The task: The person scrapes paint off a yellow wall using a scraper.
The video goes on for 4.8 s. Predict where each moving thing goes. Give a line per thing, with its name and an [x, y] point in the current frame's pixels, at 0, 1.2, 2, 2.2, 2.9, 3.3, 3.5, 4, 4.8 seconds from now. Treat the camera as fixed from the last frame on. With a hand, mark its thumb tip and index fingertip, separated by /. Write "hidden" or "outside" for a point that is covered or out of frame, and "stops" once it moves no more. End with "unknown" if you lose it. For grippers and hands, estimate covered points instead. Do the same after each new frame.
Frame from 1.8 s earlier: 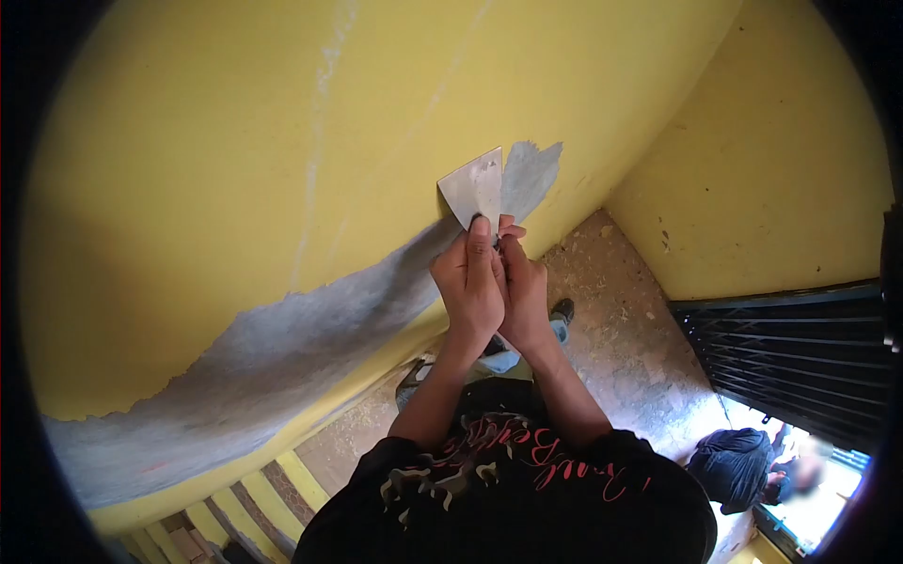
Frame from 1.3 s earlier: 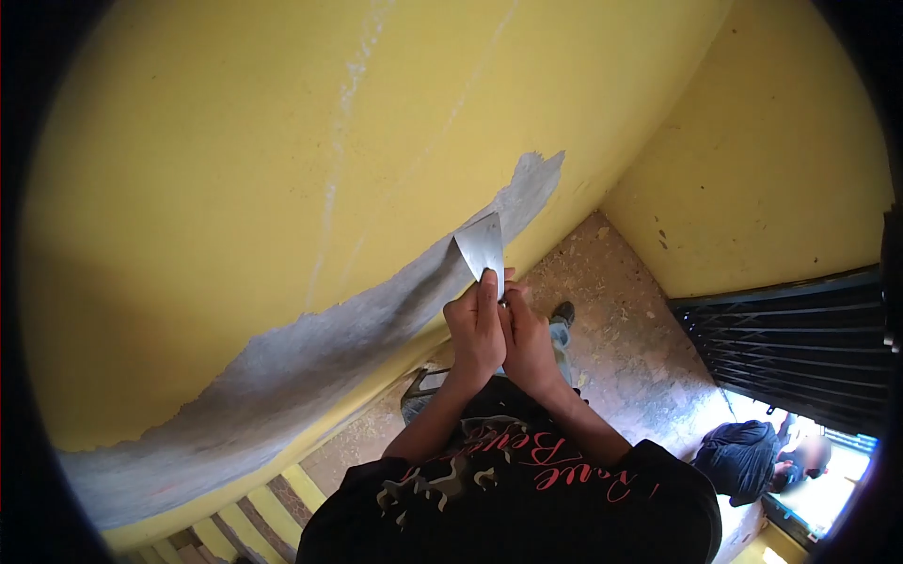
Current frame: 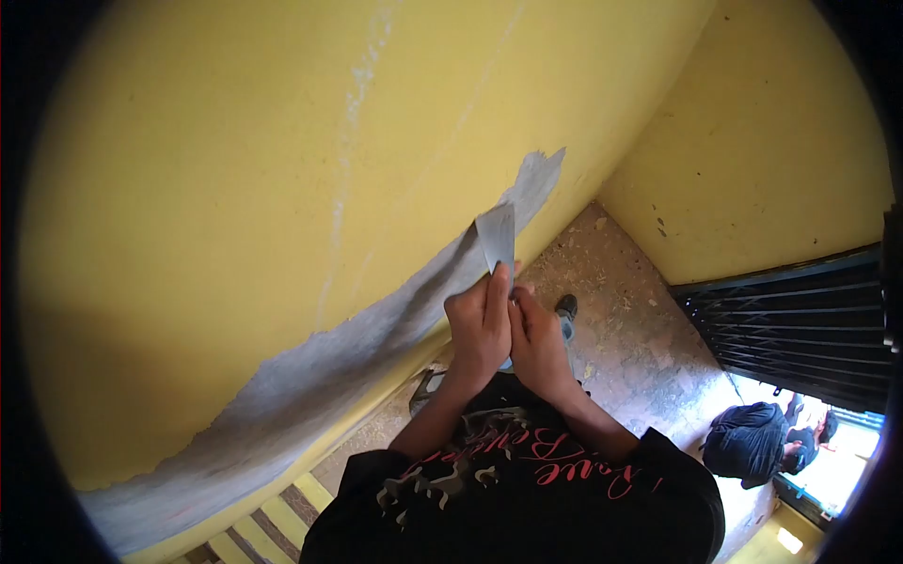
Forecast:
metal paint scraper: [499, 248] [508, 225] [503, 236] [500, 239] [508, 224] [504, 242] [506, 239] [511, 222] [512, 215]
left hand: [503, 264]/[516, 267] [510, 247]/[521, 261] [507, 254]/[516, 262] [505, 250]/[509, 266] [513, 244]/[516, 268] [510, 258]/[511, 279] [506, 254]/[507, 277] [510, 244]/[514, 265] [508, 241]/[510, 267]
right hand: [507, 301]/[505, 294] [508, 292]/[503, 289] [510, 292]/[505, 295] [507, 286]/[503, 287] [513, 290]/[505, 290] [511, 300]/[503, 301] [506, 293]/[499, 293] [511, 283]/[506, 283] [508, 280]/[502, 281]

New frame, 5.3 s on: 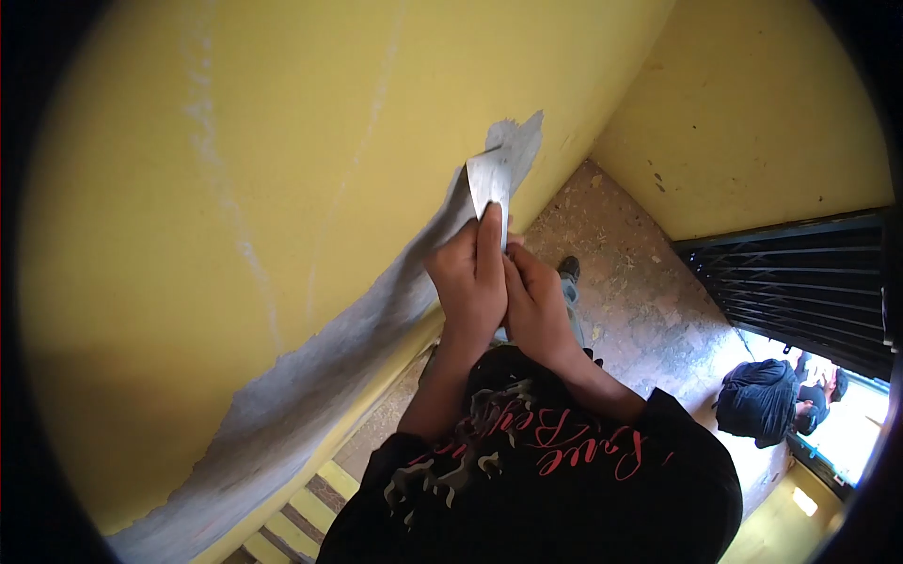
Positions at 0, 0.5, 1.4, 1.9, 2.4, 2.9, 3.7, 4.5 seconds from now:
left hand: [493, 211]/[507, 233] [493, 212]/[506, 233] [499, 212]/[510, 228] [498, 206]/[513, 224] [505, 212]/[513, 223] [508, 204]/[523, 225] [498, 210]/[514, 224] [495, 208]/[511, 222]
right hand: [498, 268]/[492, 271] [498, 263]/[490, 265] [506, 259]/[499, 260] [505, 256]/[498, 253] [506, 258]/[502, 262] [510, 254]/[508, 257] [504, 261]/[502, 261] [500, 260]/[496, 265]

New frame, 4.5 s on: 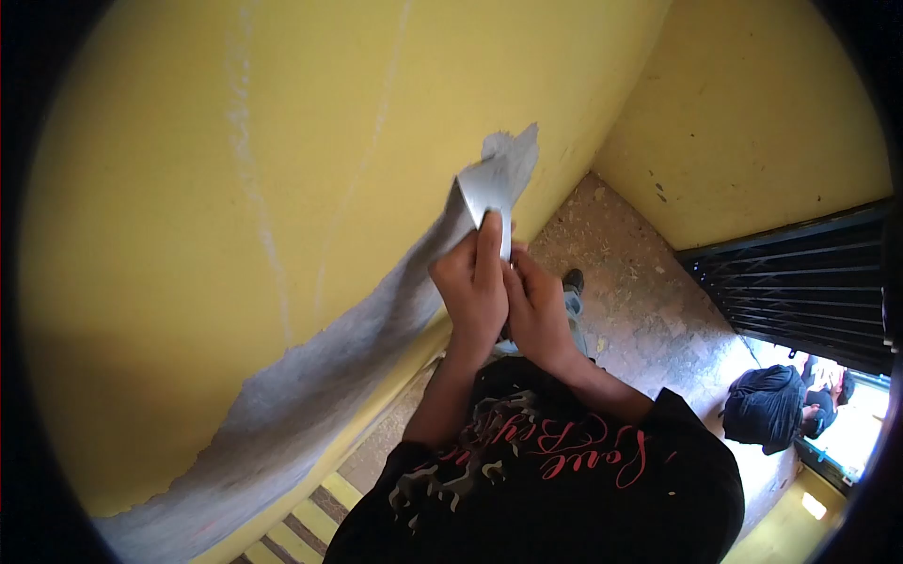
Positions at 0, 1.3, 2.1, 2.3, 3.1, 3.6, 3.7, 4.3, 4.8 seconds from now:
metal paint scraper: [490, 200] [492, 208] [490, 202] [488, 201] [493, 189] [500, 185] [494, 198] [498, 197] [493, 191]
left hand: [492, 216]/[509, 230] [497, 222]/[510, 238] [493, 214]/[511, 235] [492, 218]/[506, 231] [496, 206]/[509, 226] stops
right hand: [498, 267]/[495, 272] [501, 272]/[493, 273] [501, 266]/[498, 271] [499, 267]/[493, 269] [501, 261]/[495, 256] [503, 252]/[502, 252] [510, 253]/[508, 249] [511, 259]/[509, 263] [510, 251]/[506, 254]

